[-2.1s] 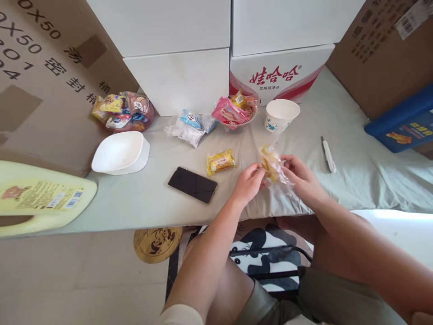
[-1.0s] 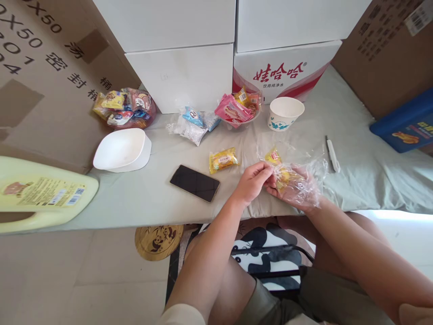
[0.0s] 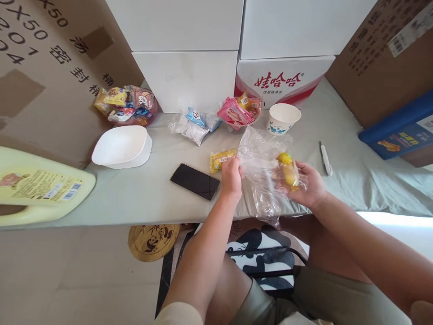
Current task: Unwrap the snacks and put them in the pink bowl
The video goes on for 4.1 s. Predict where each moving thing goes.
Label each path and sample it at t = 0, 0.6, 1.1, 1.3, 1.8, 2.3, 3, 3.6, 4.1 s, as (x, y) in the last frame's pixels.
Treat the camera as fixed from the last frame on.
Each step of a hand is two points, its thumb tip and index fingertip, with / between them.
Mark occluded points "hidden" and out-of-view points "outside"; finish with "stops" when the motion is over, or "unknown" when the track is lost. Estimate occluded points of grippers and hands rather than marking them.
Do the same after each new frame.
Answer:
yellow snack packet: (288, 171) (272, 157) (245, 92) (243, 95) stops
clear plastic wrap sheet: (264, 172) (237, 176) (242, 180) (241, 181) (243, 184) (252, 179) (292, 168) (278, 172) (274, 172)
left hand: (239, 157)/(232, 169) (213, 164)/(211, 174) (219, 161)/(217, 171) (219, 161)/(216, 172) (220, 163)/(218, 174) (223, 158)/(226, 170) (280, 150)/(266, 150) (252, 154)/(242, 149) (249, 167)/(239, 156)
right hand: (291, 160)/(277, 167) (273, 149)/(270, 147) (245, 105)/(250, 85) (238, 107)/(248, 92) (268, 161)/(267, 157) (282, 167)/(273, 161) (307, 168)/(299, 159) (318, 160)/(311, 150) (309, 163)/(302, 162)

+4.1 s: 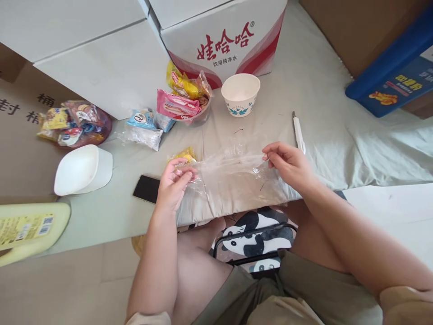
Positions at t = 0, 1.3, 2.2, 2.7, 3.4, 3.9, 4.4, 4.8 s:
clear plastic wrap sheet: (227, 173) (258, 238) (229, 190) (223, 179) (235, 173) (238, 167) (237, 167) (236, 174)
left hand: (196, 175)/(188, 162) (213, 170)/(217, 172) (197, 171)/(191, 156) (192, 163)/(198, 157) (226, 189)/(235, 168) (224, 174)/(234, 165) (222, 172)/(232, 166) (227, 175)/(235, 171)
right hand: (267, 155)/(261, 153) (243, 185)/(234, 178) (240, 177)/(243, 180) (242, 170)/(243, 169) (239, 186)/(230, 178) (238, 196)/(229, 196) (240, 198)/(225, 195) (233, 203)/(223, 200)

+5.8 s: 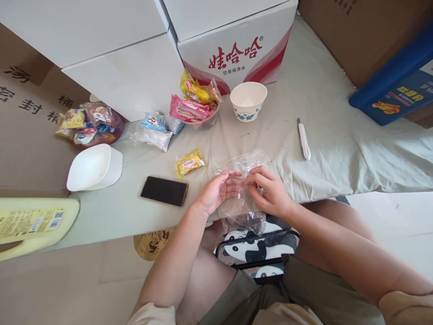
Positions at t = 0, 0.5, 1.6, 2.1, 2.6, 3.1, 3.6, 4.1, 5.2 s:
clear plastic wrap sheet: (242, 191) (241, 200) (235, 171) (241, 182) (239, 185) (242, 177) (236, 181) (236, 178) (233, 171)
left hand: (230, 172)/(239, 176) (239, 179)/(240, 182) (229, 177)/(227, 167) (228, 173)/(229, 168) (235, 178)/(236, 172) (221, 177)/(217, 178) (206, 163)/(223, 178) (212, 171)/(227, 177) (199, 160)/(215, 170)
right hand: (253, 185)/(246, 186) (247, 190)/(242, 192) (244, 179)/(247, 185) (250, 179)/(245, 177) (251, 185)/(239, 182) (258, 175)/(261, 177) (262, 162)/(265, 176) (260, 170)/(255, 170) (256, 178)/(250, 184)

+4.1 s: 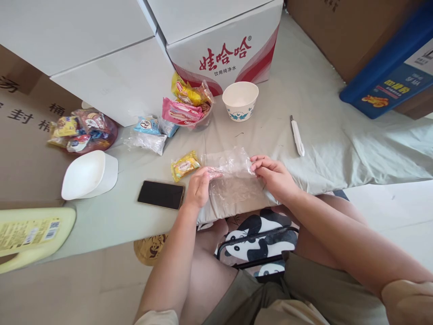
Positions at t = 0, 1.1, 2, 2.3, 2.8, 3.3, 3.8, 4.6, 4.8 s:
left hand: (206, 172)/(223, 178) (193, 163)/(210, 172) (205, 167)/(214, 176) (213, 168)/(220, 179) (214, 172)/(220, 183) (225, 183)/(222, 167) (222, 179)/(211, 155) (220, 177)/(207, 151) (222, 179)/(210, 152)
right hand: (254, 169)/(250, 169) (251, 177)/(245, 183) (249, 178)/(246, 182) (248, 182)/(243, 186) (243, 180)/(246, 160) (248, 169)/(254, 149) (243, 180)/(238, 168) stops

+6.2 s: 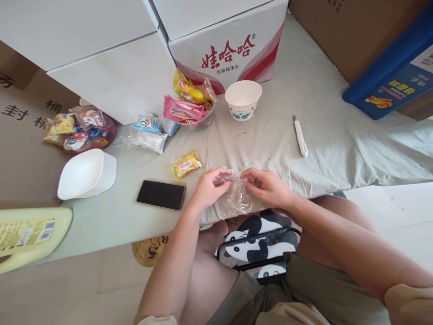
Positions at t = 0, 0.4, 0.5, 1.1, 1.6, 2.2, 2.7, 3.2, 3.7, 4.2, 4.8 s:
clear plastic wrap sheet: (236, 192) (235, 187) (235, 187) (236, 192) (236, 197) (236, 198) (231, 194) (239, 198) (237, 195) (242, 164) (242, 169)
left hand: (230, 182)/(232, 175) (224, 175)/(225, 175) (223, 173)/(224, 175) (221, 173)/(220, 175) (228, 178)/(226, 178) (231, 179)/(229, 178) (226, 178)/(222, 173) (241, 186)/(241, 176) (229, 178)/(231, 181) (240, 168)/(236, 164) (243, 161)/(233, 159)
right hand: (247, 184)/(240, 180) (249, 180)/(242, 172) (249, 178)/(243, 175) (247, 181)/(245, 182) (245, 186)/(242, 186) (245, 186)/(242, 186) (242, 188)/(243, 188) (243, 185)/(243, 185) (252, 176)/(249, 181) (253, 174)/(253, 170) (253, 165)/(246, 162)

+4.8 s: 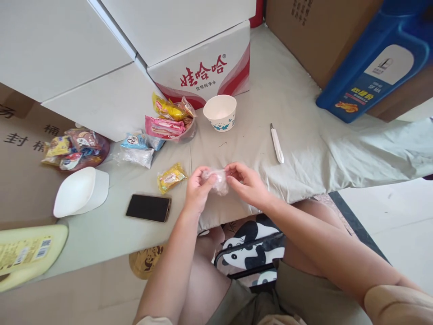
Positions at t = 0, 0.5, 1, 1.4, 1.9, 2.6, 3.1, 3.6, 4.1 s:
clear plastic wrap sheet: (218, 181) (208, 131) hidden hidden hidden hidden hidden hidden hidden
plastic-wrapped yellow snack packet: (171, 177) (171, 177) (171, 177) (171, 177) (213, 180) (204, 175) (189, 181) (171, 182) (205, 182)
white utility knife: (277, 144) (277, 144) (277, 144) (277, 144) (277, 144) (274, 142) (210, 184) (223, 177) (236, 168)
left hand: (216, 175)/(211, 172) (211, 127)/(204, 127) unknown
right hand: (227, 178)/(222, 174) (212, 189)/(210, 190) (215, 189)/(210, 189) (217, 193)/(213, 196) (238, 200)/(232, 194) (268, 152)/(273, 143) (220, 187)/(218, 191) (231, 180)/(228, 175) (221, 192)/(215, 185)

